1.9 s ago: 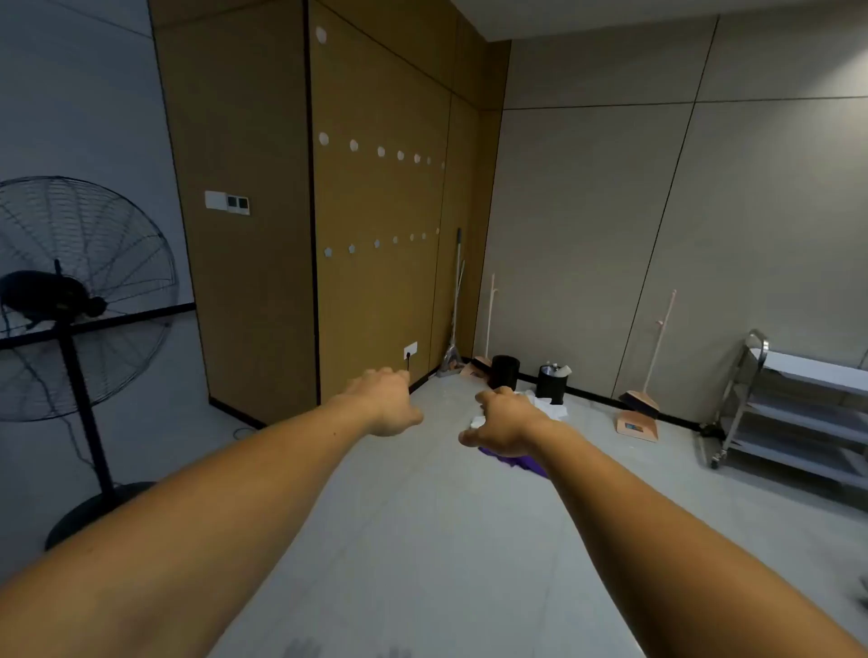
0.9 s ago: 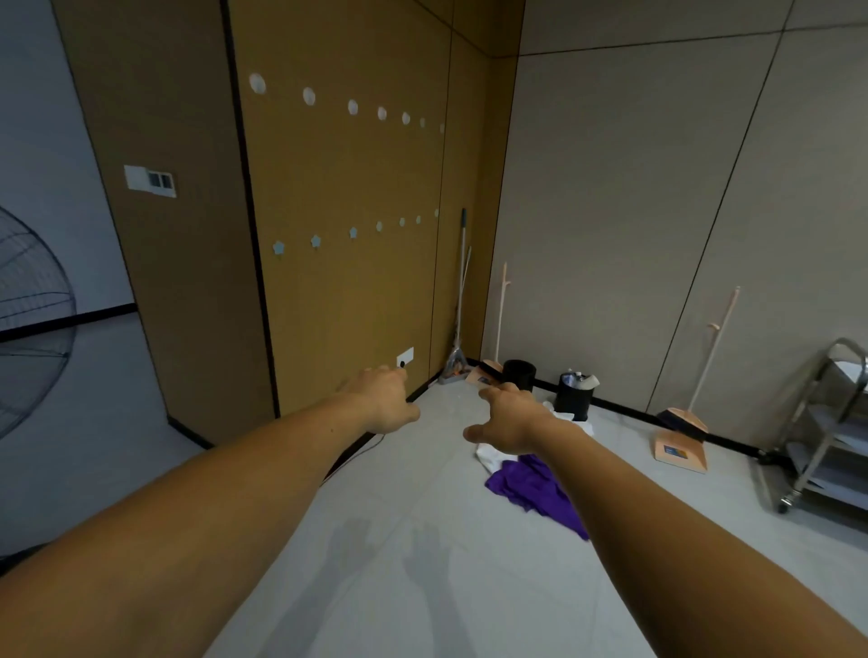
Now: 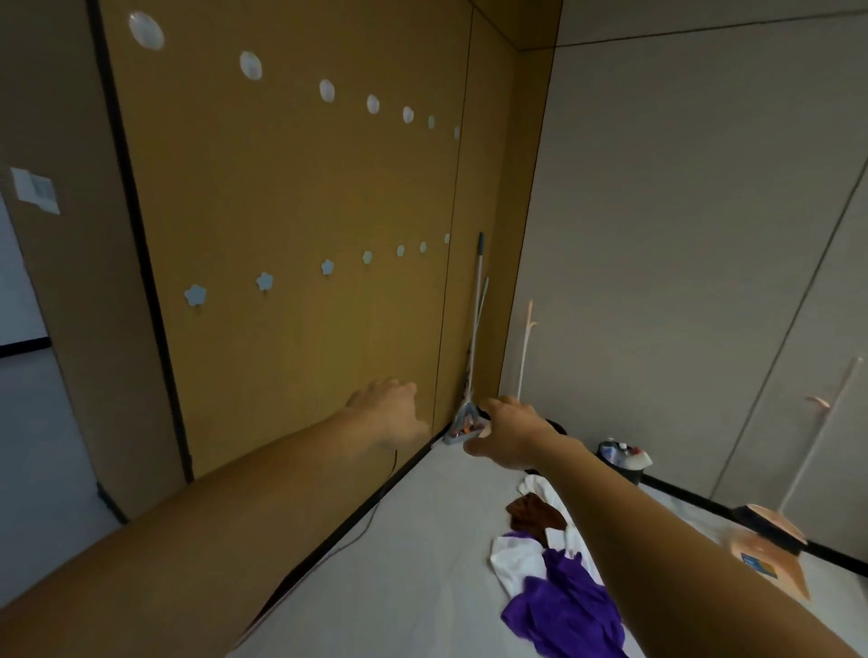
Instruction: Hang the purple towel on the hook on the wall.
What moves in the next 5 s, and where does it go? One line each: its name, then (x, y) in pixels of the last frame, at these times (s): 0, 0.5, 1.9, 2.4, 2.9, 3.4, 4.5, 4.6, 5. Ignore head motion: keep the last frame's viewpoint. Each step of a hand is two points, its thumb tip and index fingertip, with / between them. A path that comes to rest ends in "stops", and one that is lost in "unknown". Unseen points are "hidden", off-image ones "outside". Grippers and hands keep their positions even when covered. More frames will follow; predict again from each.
purple towel: (567, 578) (567, 578) (567, 578) (567, 578) (567, 578) (570, 584) (573, 411) (568, 392) (546, 346)
left hand: (427, 423)/(413, 398) (423, 346)/(410, 331) (516, 371)/(512, 365) (553, 433)/(551, 434) (570, 523)/(567, 522) (560, 552)/(562, 547) (571, 372)/(570, 376) (572, 354)/(574, 357) (548, 337)/(545, 337)
right hand: (462, 446)/(476, 410) (448, 358)/(456, 332) (526, 375)/(536, 372) (564, 434)/(577, 441) (581, 539)/(590, 547) (585, 594)/(594, 594) (578, 380)/(581, 387) (571, 366)/(572, 369) (559, 301)/(557, 299)

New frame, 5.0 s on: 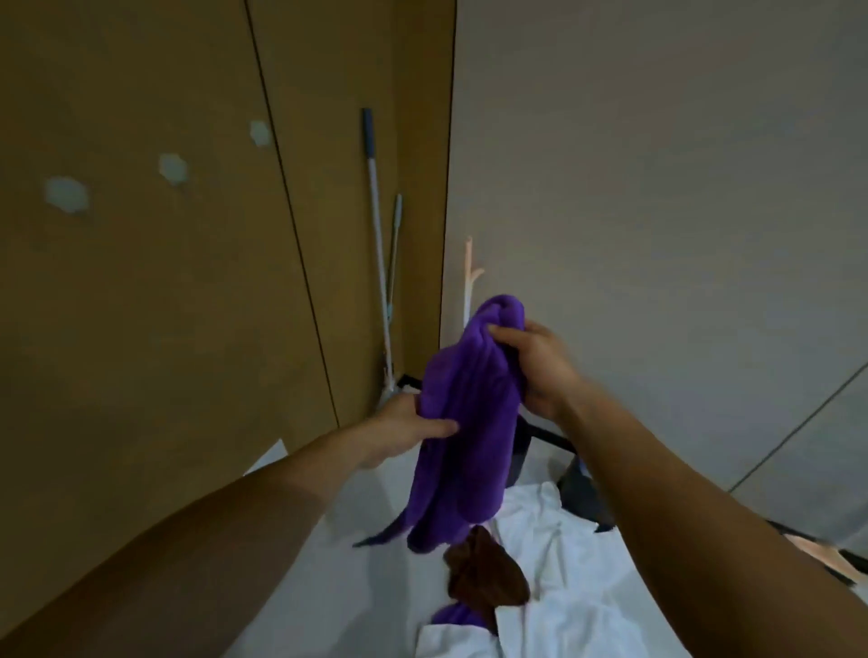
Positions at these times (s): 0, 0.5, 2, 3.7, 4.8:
purple towel: (464, 427) (384, 398) (385, 427) (307, 439) (306, 385)
left hand: (460, 431)/(458, 416) (357, 355)/(368, 368) (271, 331)/(267, 356) (136, 333)/(136, 323) (193, 297)/(170, 298)
right hand: (487, 335)/(481, 328) (493, 278)/(495, 283) (528, 265)/(529, 250) (456, 306)/(450, 322) (392, 278)/(406, 274)

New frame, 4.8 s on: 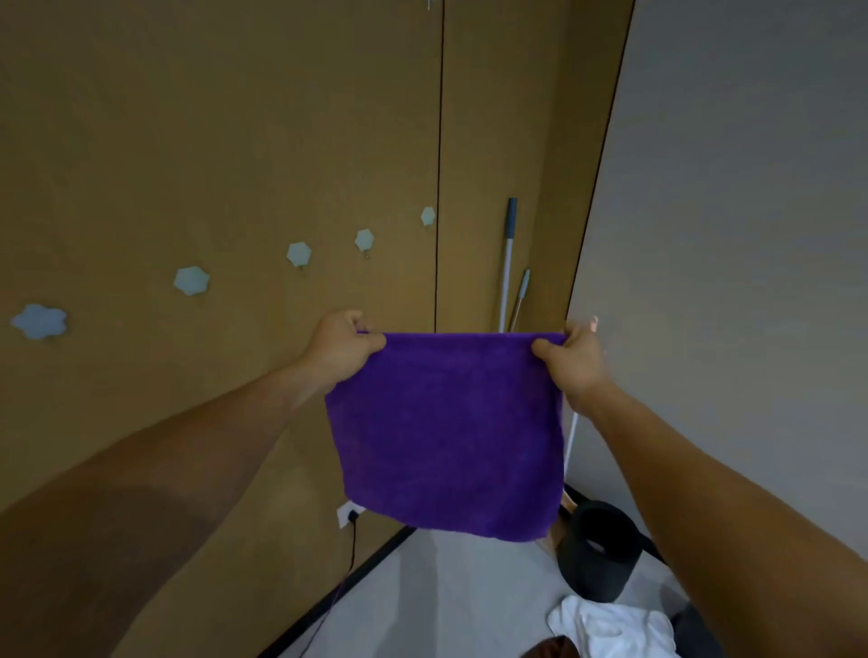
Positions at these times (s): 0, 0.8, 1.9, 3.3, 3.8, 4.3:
purple towel: (450, 431) (360, 256) (458, 225) (457, 227) (428, 272) (428, 272)
left hand: (377, 342)/(365, 341) (414, 269)/(412, 281) (421, 228)/(422, 242) (425, 312)/(418, 310) (449, 410)/(434, 409) (514, 550)/(502, 538)
right hand: (535, 350)/(549, 348) (439, 276)/(448, 285) (436, 222)/(439, 227) (452, 289)/(461, 286) (485, 419)/(494, 427) (555, 592)/(563, 584)

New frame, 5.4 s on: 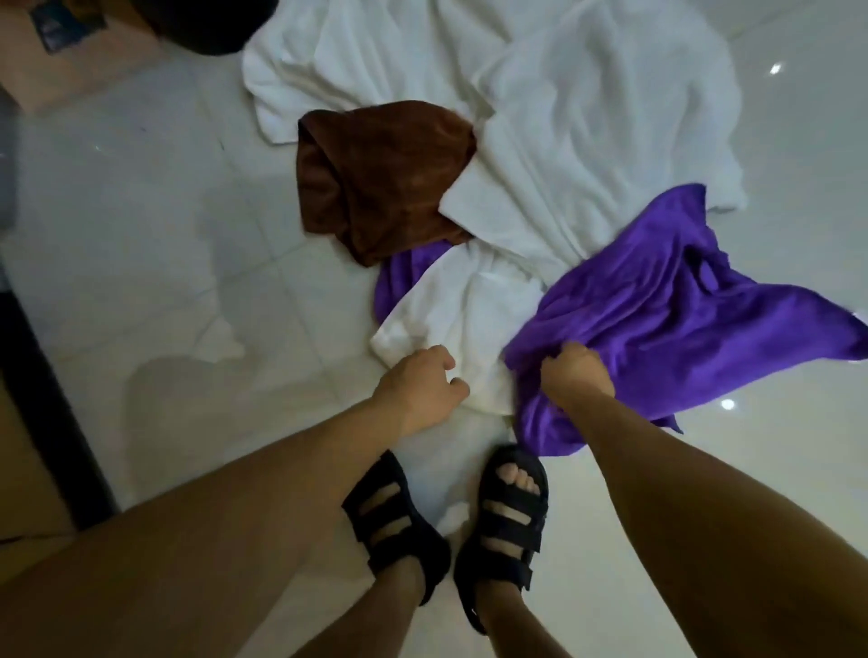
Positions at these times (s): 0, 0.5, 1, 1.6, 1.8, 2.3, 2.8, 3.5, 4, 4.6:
left hand: (463, 379)/(448, 360) (765, 480)/(580, 183) unknown
right hand: (549, 359)/(569, 353) outside unknown

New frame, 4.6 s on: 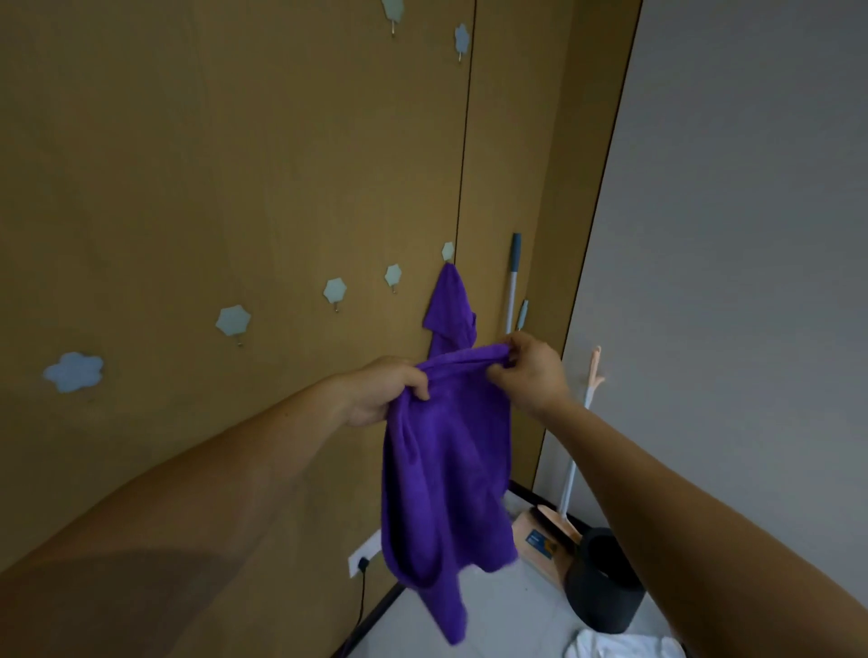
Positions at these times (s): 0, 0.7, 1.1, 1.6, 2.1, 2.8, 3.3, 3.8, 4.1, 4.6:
purple towel: (445, 475) (447, 488) (459, 456) (419, 466) (424, 451) (444, 456) (461, 423) (484, 437) (494, 435) (519, 454)
left hand: (424, 401)/(439, 395) (418, 402)/(430, 403) (424, 353)/(429, 358) (417, 349)/(421, 357) (415, 353)/(413, 352) (439, 361)/(447, 357) (377, 416)/(383, 413) (364, 416)/(377, 399) (376, 398)/(412, 375) (412, 386)/(403, 403)
right hand: (490, 371)/(490, 356) (501, 351)/(507, 359) (450, 372)/(451, 383) (448, 348)/(445, 360) (440, 344)/(441, 353) (443, 348)/(447, 341) (514, 295)/(514, 298) (589, 322)/(588, 326) (616, 333)/(618, 339) (650, 344)/(647, 350)

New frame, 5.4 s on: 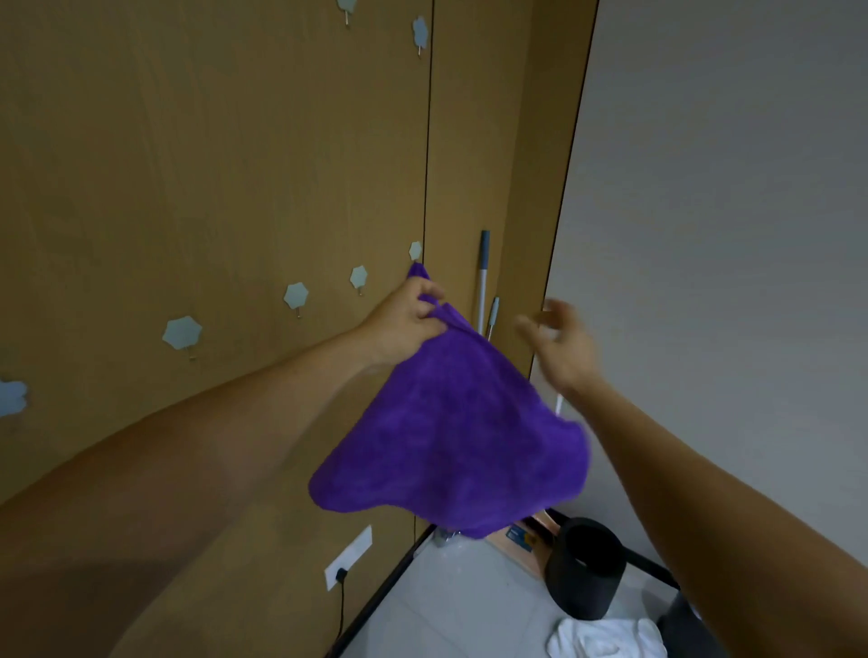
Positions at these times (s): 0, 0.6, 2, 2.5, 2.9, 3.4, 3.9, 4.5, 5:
purple towel: (454, 427) (415, 478) (452, 432) (435, 395) (432, 387) (413, 396) (400, 370) (389, 361) (385, 335)
left hand: (442, 325)/(446, 299) (419, 369)/(421, 350) (354, 360)/(368, 371) (327, 363)/(330, 378) (336, 332)/(334, 327) (317, 322)/(330, 310) (344, 324)/(331, 332) (382, 308)/(370, 313) (358, 290)/(357, 297)
right hand: (517, 320)/(541, 309) (427, 336)/(429, 343) (489, 317)/(485, 335) (477, 297)/(469, 304) (482, 299)/(478, 315) (472, 308)/(468, 323) (438, 297)/(435, 303) (387, 306)/(383, 301) (377, 290)/(377, 293)

